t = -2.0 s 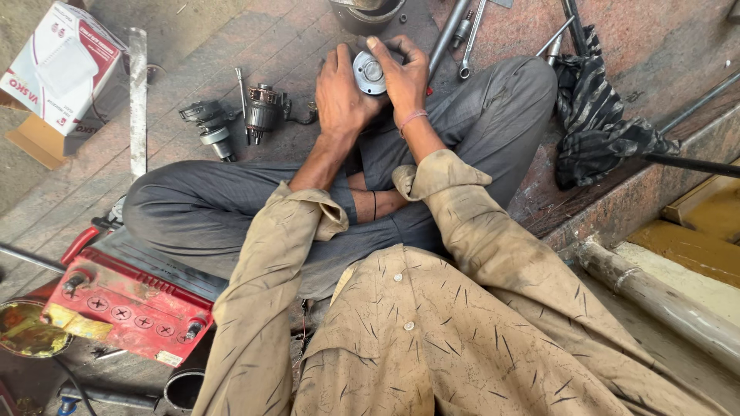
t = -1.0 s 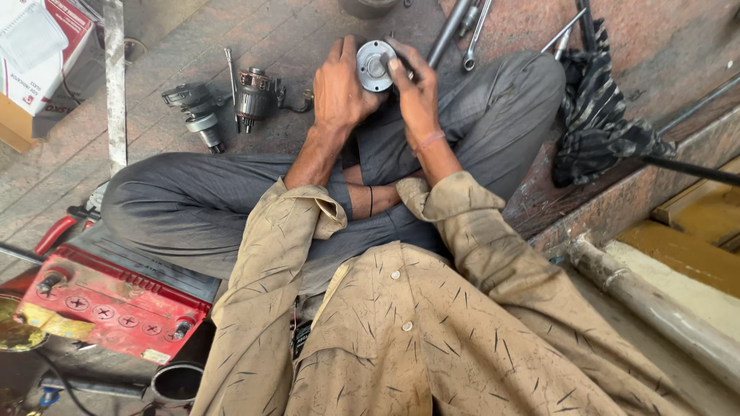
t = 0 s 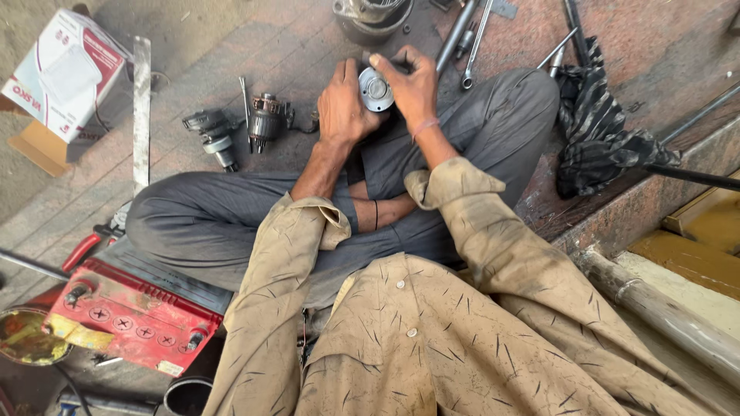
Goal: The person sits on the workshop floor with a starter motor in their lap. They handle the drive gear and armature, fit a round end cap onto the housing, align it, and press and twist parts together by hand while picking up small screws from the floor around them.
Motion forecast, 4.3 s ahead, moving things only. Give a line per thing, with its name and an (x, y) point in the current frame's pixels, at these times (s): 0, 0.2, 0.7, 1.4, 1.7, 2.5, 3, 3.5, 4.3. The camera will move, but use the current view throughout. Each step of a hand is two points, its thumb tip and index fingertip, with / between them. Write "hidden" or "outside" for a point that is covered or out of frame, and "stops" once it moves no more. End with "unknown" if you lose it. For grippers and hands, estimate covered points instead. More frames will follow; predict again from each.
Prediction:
round silver motor end cap: (376, 89) (376, 89) (378, 84) (375, 79) stops
small piece of dark sandpaper: (369, 58) (386, 76) hidden hidden hidden (371, 55) (379, 60) (382, 66) (370, 49)
left hand: (383, 107)/(357, 71) (384, 108)/(356, 73) (381, 96)/(356, 69) (374, 127)/(356, 71) (373, 111)/(351, 50) (95, 40)/outside (374, 91)/(366, 50) (369, 90)/(365, 55) (369, 84)/(363, 48)
right hand: (374, 55)/(390, 68) (386, 76)/(386, 69) (387, 74)/(387, 62) (381, 60)/(383, 57) (381, 59)/(396, 63) (380, 58)/(392, 63) (380, 70)/(388, 66) (381, 71)/(390, 66) (380, 55)/(387, 58)

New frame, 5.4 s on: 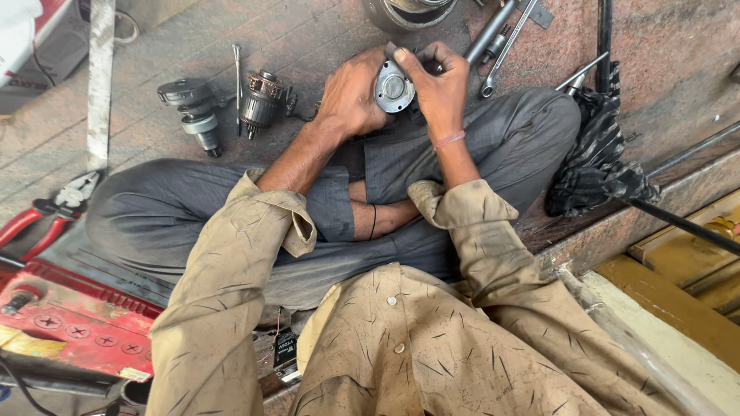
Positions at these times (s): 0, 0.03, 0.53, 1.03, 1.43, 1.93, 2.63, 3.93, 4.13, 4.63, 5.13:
round silver motor end cap: (394, 87) (394, 86) (393, 88) (389, 90) (390, 98) (387, 92) (385, 99) (384, 111) (384, 110) stops
small piece of dark sandpaper: (392, 50) (392, 50) (394, 58) (401, 71) (401, 100) (385, 64) (373, 77) (397, 113) (395, 115) (382, 103) hidden
left hand: (389, 96)/(389, 56) (389, 96)/(390, 55) (389, 95)/(388, 64) (393, 95)/(383, 66) (396, 108)/(380, 69) (388, 112)/(373, 58) (394, 121)/(376, 74) (391, 106)/(363, 89) (391, 107)/(363, 90) (391, 116)/(361, 90) (386, 110)/(363, 85)
right hand: (400, 55)/(412, 67) (400, 55)/(413, 67) (402, 64)/(409, 63) (403, 76)/(408, 68) (401, 110)/(408, 82) (390, 64)/(392, 60) (381, 75)/(398, 77) (394, 111)/(396, 84) (395, 111)/(396, 85) (379, 94)/(388, 91) (367, 83)/(392, 83)

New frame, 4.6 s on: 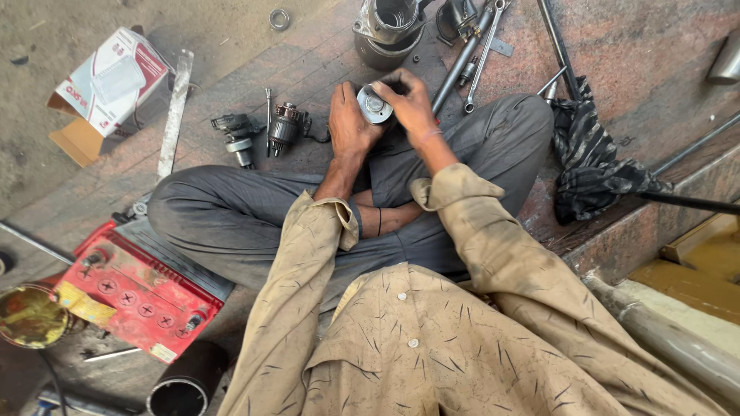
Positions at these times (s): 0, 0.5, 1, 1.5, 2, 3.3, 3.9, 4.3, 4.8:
round silver motor end cap: (375, 103) (371, 104) (377, 102) (369, 97) (380, 88) (377, 92) (375, 103) stops
small piece of dark sandpaper: (370, 88) hidden hidden hidden hidden (380, 74) (381, 95) (364, 79) hidden
left hand: (384, 111)/(357, 90) (379, 105)/(358, 86) (386, 112)/(375, 85) (374, 111)/(371, 90) (388, 105)/(376, 66) (380, 100)/(380, 69) (388, 111)/(361, 82) (381, 114)/(366, 76) (388, 100)/(376, 68)
right hand: (367, 79)/(374, 78) (358, 77)/(378, 77) (380, 90)/(388, 90) (354, 69)/(375, 75) (387, 80)/(396, 79) (380, 70)/(393, 71) (382, 93)/(382, 84) (365, 76)/(388, 78) (385, 99)/(389, 82)

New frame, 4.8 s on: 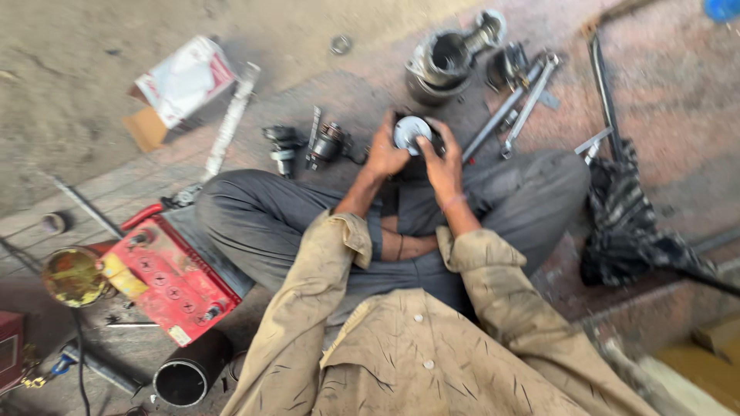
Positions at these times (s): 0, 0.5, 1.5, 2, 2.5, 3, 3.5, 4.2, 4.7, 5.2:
small piece of dark sandpaper: hidden hidden (406, 118) (415, 136) (420, 125) (428, 126) (427, 130) (417, 127) (412, 117) (421, 142)
left hand: (422, 138)/(415, 107) (416, 136)/(420, 99) (413, 149)/(413, 112) (412, 145)/(417, 118) (403, 153)/(411, 106) (391, 147)/(397, 105) (420, 157)/(412, 122) (419, 142)/(413, 117) (421, 139)/(414, 121) (417, 148)/(415, 125)
right hand: (419, 137)/(425, 122) (413, 108)/(427, 115) (414, 115)/(428, 121) (420, 127)/(437, 136) (429, 113)/(429, 115) (434, 137)/(435, 127) (434, 137)/(436, 132) (428, 134)/(427, 125) (426, 135)/(424, 126) (429, 147)/(428, 139)

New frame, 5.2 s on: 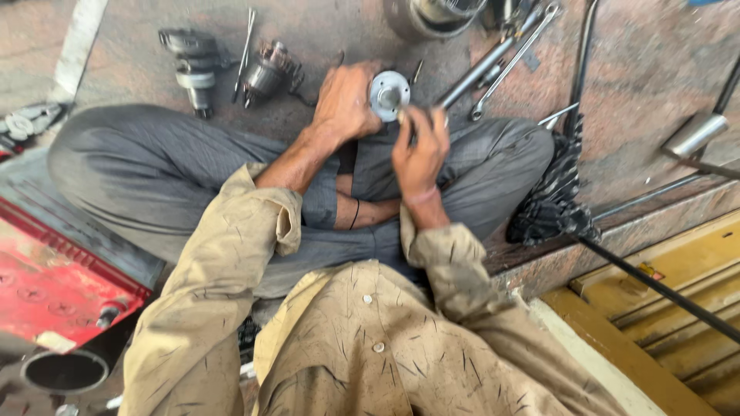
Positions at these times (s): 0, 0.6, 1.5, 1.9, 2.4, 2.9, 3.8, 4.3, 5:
small piece of dark sandpaper: (395, 102) (421, 126) (397, 87) (391, 75) (403, 88) (407, 81) (394, 101) (391, 88) (394, 77)
left hand: (386, 105)/(388, 73) (374, 118)/(376, 53) (385, 107)/(382, 59) (379, 111)/(382, 54) (390, 118)/(389, 60) (381, 113)/(398, 61) (388, 108)/(399, 65) (382, 106)/(400, 63) (385, 110)/(394, 54)
right hand: (404, 110)/(405, 100) (423, 130)/(424, 121) (406, 101)/(405, 90) (405, 93)/(403, 82) (412, 104)/(412, 93) (414, 105)/(416, 95) (403, 110)/(402, 96) (401, 102)/(401, 92) (399, 96)/(401, 91)

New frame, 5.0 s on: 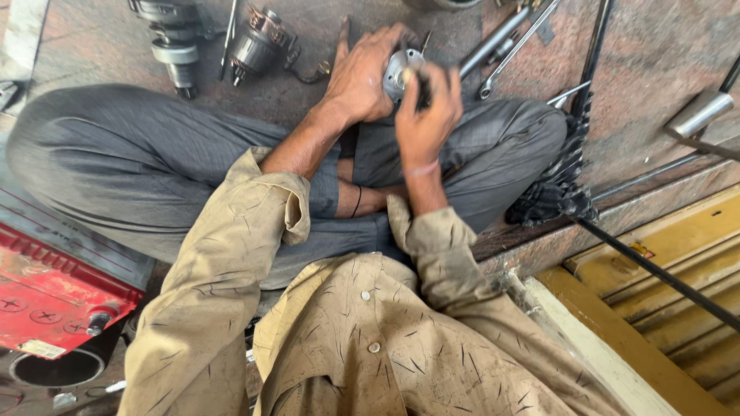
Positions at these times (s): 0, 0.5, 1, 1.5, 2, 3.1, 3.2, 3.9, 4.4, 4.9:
small piece of dark sandpaper: (406, 57) (399, 72) (403, 51) (395, 72) (391, 57) (409, 53) (404, 64) (412, 55) (414, 65) (420, 45)

